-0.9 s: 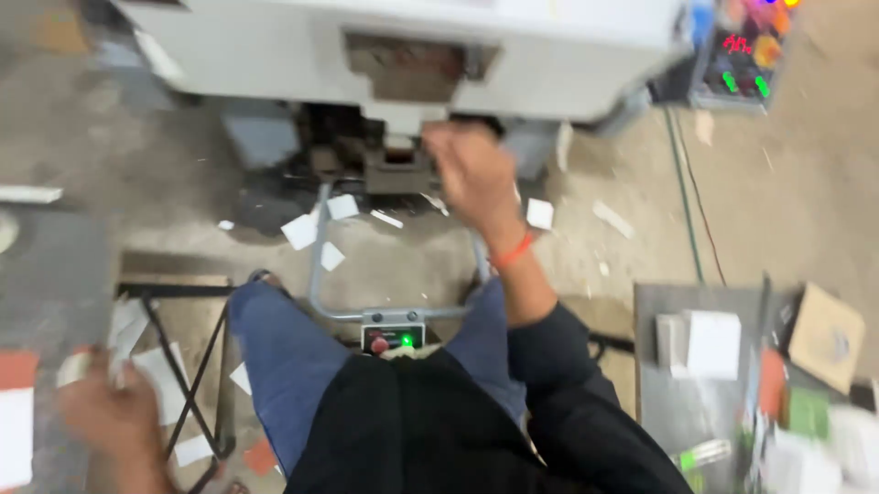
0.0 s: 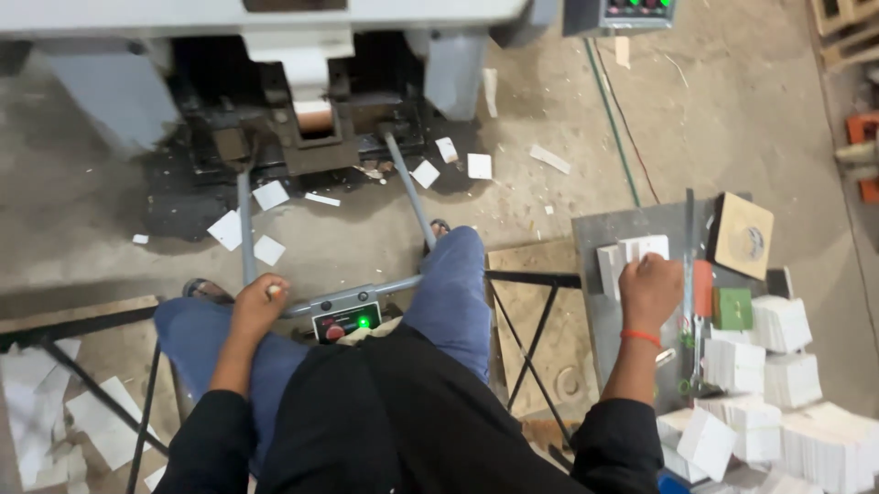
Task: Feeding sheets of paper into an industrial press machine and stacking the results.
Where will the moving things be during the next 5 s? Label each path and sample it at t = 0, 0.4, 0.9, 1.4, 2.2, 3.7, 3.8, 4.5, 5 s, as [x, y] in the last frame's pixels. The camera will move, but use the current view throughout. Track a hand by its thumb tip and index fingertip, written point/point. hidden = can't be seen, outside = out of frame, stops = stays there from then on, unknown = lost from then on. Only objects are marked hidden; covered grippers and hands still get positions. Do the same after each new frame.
white paper card: hidden outside [284, 260] outside hidden hidden hidden hidden hidden
white paper card: [648, 252] [653, 219] [274, 168] outside hidden outside outside hidden hidden
white paper card: hidden [631, 298] [631, 298] [631, 298] [640, 251] [295, 109] [289, 82] hidden hidden
left hand: [284, 291]/[282, 284] [347, 271]/[348, 267] [315, 308]/[302, 261] outside [304, 303]/[300, 296] [38, 449]/[24, 432] outside [292, 303]/[288, 288] [289, 284]/[284, 278]
right hand: [632, 262]/[639, 271] [665, 244]/[659, 227] [341, 181]/[317, 164] [255, 13]/outside [615, 258]/[643, 271] [316, 129]/[315, 114] [297, 110]/[311, 92] [538, 252]/[537, 256] [634, 261]/[657, 278]

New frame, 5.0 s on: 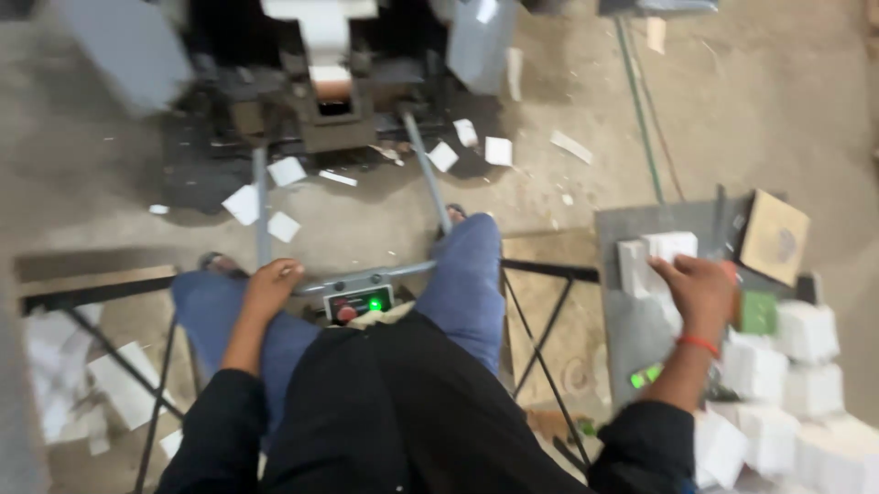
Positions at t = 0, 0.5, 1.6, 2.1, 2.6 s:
white paper card: [672, 255] hidden outside hidden hidden
left hand: [301, 268]/[296, 262] [383, 262]/[378, 250] [31, 472]/outside [315, 295]/[311, 280] [340, 294]/[338, 285]

